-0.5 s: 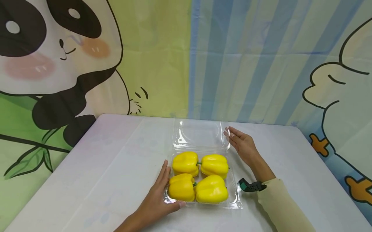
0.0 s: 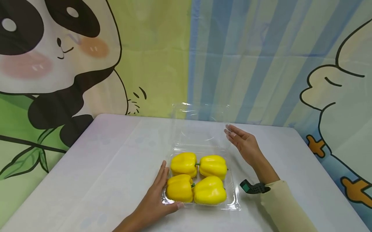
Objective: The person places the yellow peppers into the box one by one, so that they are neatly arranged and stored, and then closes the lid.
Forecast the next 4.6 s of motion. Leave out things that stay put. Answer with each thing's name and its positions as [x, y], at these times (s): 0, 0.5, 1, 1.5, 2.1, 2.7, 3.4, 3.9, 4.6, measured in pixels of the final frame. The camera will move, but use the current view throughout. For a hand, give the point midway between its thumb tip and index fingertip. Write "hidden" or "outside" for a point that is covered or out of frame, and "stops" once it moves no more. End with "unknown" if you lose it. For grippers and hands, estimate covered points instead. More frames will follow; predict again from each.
clear plastic clamshell box: [201, 161] [201, 161] [201, 164] [201, 169] [201, 173] stops
left hand: [174, 186] [173, 185] [174, 185] [174, 185] [174, 184] [171, 184] [169, 180] [168, 178] [163, 182]
right hand: [229, 130] [237, 127] [240, 135] [241, 145] [241, 160] [239, 176] [234, 182] stops

